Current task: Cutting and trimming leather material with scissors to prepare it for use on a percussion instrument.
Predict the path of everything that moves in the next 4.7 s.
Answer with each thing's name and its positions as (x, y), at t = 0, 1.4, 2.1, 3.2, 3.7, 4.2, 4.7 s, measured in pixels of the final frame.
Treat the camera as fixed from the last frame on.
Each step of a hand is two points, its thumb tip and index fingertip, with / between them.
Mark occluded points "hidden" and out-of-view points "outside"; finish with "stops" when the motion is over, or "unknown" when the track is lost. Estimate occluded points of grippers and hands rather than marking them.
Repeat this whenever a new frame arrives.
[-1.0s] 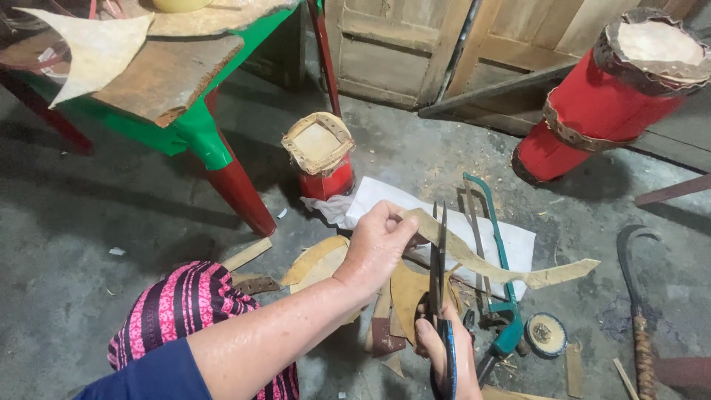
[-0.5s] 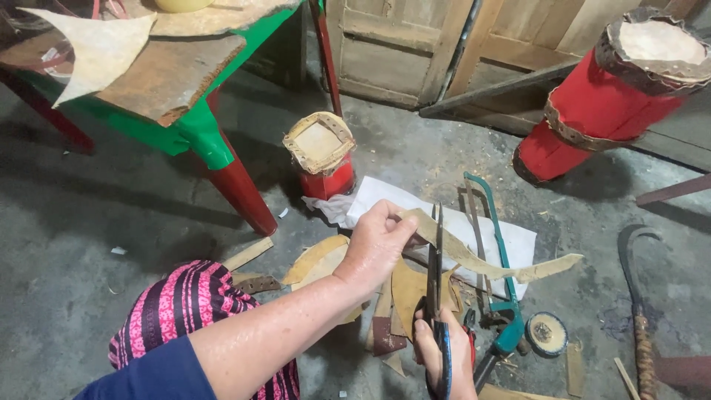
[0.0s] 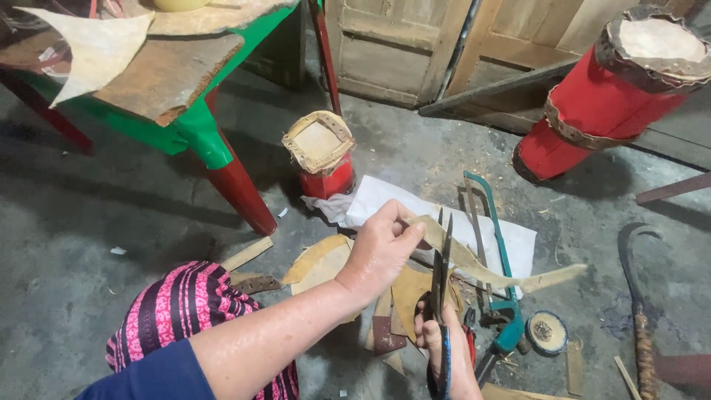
large dark-handled scissors: (439, 304) (430, 301) (432, 299) (430, 299) (425, 299) (428, 298) (393, 323)
curved tan leather strip: (478, 268) (465, 266) (459, 259) (448, 262) (444, 267) (418, 246) (281, 203)
left hand: (422, 224)/(414, 231) (412, 228)/(400, 237) (414, 227)/(403, 235) (411, 232)/(402, 241) (409, 238)/(403, 244) (406, 238)/(401, 243) (276, 204)/(286, 202)
right hand: (429, 314)/(415, 306) (428, 311)/(404, 310) (430, 310)/(407, 318) (422, 305)/(408, 328) (423, 311)/(399, 314) (425, 305)/(403, 324) (389, 337)/(409, 334)

